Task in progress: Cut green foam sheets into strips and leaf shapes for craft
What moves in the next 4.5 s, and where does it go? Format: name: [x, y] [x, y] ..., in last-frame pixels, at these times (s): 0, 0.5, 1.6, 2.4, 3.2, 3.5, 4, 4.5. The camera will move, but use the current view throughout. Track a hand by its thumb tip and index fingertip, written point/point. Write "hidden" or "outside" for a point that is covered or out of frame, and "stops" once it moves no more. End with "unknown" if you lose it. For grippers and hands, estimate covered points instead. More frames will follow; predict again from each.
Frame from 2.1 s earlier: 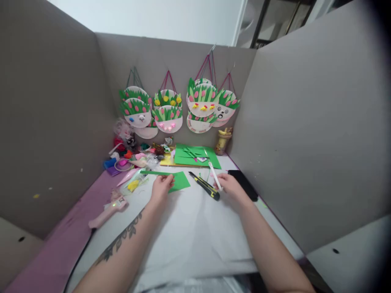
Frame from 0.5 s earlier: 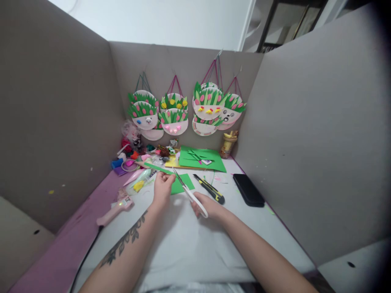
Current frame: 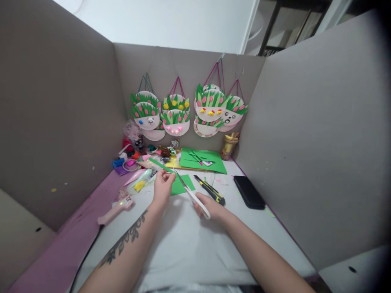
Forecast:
white-handled scissors: [191, 194] [193, 194] [194, 194] [195, 193] [195, 194] [195, 193] [199, 194] [208, 180]
green foam strip: [162, 167] [163, 166] [166, 167] [171, 168] [174, 170] [174, 170] [165, 166] [188, 188]
left hand: [175, 174]/[169, 173] [176, 174]/[170, 173] [178, 175]/[176, 179] [181, 177]/[178, 183] [181, 177]/[178, 183] [181, 177]/[178, 184] [171, 174]/[171, 178] [182, 188]/[183, 190]
right hand: [195, 211]/[196, 206] [196, 210]/[197, 206] [196, 209]/[200, 205] [198, 209]/[201, 206] [200, 210]/[201, 205] [200, 209]/[201, 206] [203, 209]/[204, 204] [200, 188]/[201, 189]

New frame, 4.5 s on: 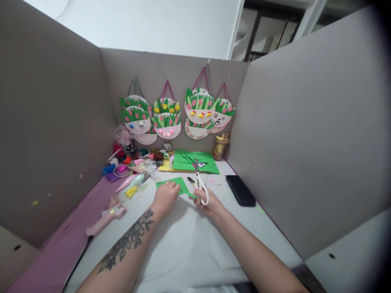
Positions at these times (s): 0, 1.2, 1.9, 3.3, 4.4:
white-handled scissors: [200, 182] [185, 197] [184, 196] [189, 197] [191, 196]
green foam strip: [181, 191] [153, 172] [153, 173] [166, 175] [169, 177]
left hand: [175, 192]/[177, 193] [165, 176]/[164, 180] [168, 178]/[166, 182] [170, 177]/[168, 181] [172, 179]/[170, 182]
right hand: [193, 190]/[194, 191] [184, 213]/[187, 209] [185, 212]/[187, 207] [194, 211]/[196, 207] [196, 211]/[197, 205]

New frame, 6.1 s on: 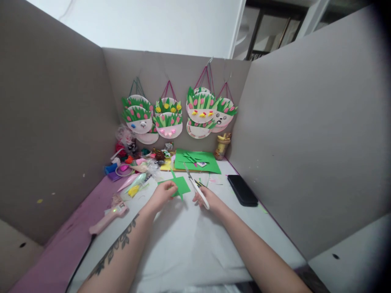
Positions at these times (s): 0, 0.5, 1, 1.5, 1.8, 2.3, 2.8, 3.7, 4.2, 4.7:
white-handled scissors: [197, 189] [197, 183] [198, 185] [199, 186] [202, 182] [198, 189] [199, 187] [188, 194] [185, 199] [185, 197]
green foam strip: [177, 186] [179, 180] [182, 185] [183, 189] [182, 188] [183, 187] [176, 183] [154, 169] [155, 171] [157, 171]
left hand: [178, 188]/[176, 191] [181, 184]/[179, 188] [190, 193]/[186, 199] [168, 176]/[166, 180] [168, 177]/[165, 180] [180, 185]/[178, 187] [180, 183]/[175, 190] [169, 174]/[167, 179] [170, 175]/[167, 180] [172, 177]/[169, 182]
right hand: [196, 199]/[197, 197] [188, 196]/[194, 190] [189, 196]/[196, 191] [191, 200]/[197, 193] [192, 193]/[199, 189] [191, 199]/[197, 193] [192, 198]/[199, 192] [185, 208]/[188, 204] [186, 216]/[188, 208] [187, 216]/[189, 207]

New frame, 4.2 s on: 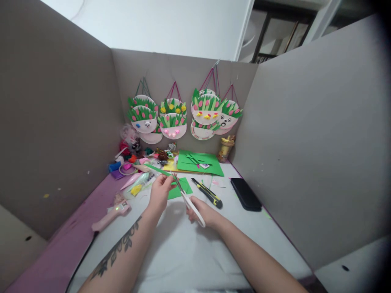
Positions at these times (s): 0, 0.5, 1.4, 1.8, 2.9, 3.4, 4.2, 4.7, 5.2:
green foam strip: [159, 170] [161, 170] [164, 169] [165, 169] [172, 174] [173, 176] [175, 178] stops
right hand: [188, 217]/[190, 209] [189, 217]/[191, 209] [192, 213]/[194, 208] [192, 214]/[195, 209] [195, 213]/[197, 209] stops

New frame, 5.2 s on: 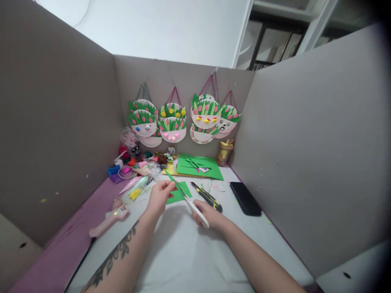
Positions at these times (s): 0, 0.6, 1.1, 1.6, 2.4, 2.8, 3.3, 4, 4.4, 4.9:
white-handled scissors: [191, 203] [191, 204] [191, 204] [191, 203] [189, 203] [193, 194] [201, 195] stops
green foam strip: [175, 184] [177, 187] [178, 188] [178, 189] [178, 190] [178, 189] [183, 194] [180, 192] [175, 193] [179, 189]
left hand: [177, 183]/[175, 187] [176, 183]/[174, 187] [177, 183]/[174, 187] [175, 184]/[174, 188] [177, 184]/[174, 189] [174, 181]/[171, 185] [182, 187]/[177, 192] [184, 190]/[183, 193] [174, 182]/[172, 185] [184, 190]/[176, 195]
right hand: [196, 220]/[195, 214] [194, 220]/[196, 213] [195, 219]/[196, 214] [196, 220]/[196, 213] [195, 219]/[195, 215] [195, 205]/[199, 201] [186, 197]/[184, 203] [182, 193]/[185, 202] [180, 200]/[183, 205] [183, 197]/[185, 201]

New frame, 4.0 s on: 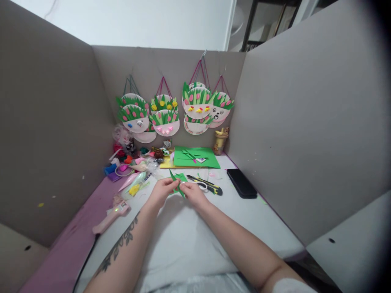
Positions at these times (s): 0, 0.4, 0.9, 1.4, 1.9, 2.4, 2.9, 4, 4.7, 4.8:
green foam strip: [177, 184] [172, 185] [176, 181] [172, 180] [174, 179] [179, 182] [182, 180] [169, 179] [193, 153] [191, 151]
left hand: [181, 182]/[180, 184] [170, 175]/[169, 178] [181, 182]/[174, 188] [173, 176]/[167, 181] [174, 177]/[169, 183] [180, 180]/[178, 185] [166, 171]/[163, 175] [163, 171]/[158, 179] [176, 175]/[176, 179] [178, 178]/[178, 183]
right hand: [179, 185]/[183, 193] [178, 191]/[182, 196] [180, 189]/[183, 192] [181, 187]/[182, 189] [181, 185]/[180, 180] [182, 187]/[182, 190] [188, 183]/[188, 185] [186, 181]/[186, 180] [197, 159]/[197, 158] [196, 155]/[196, 154]

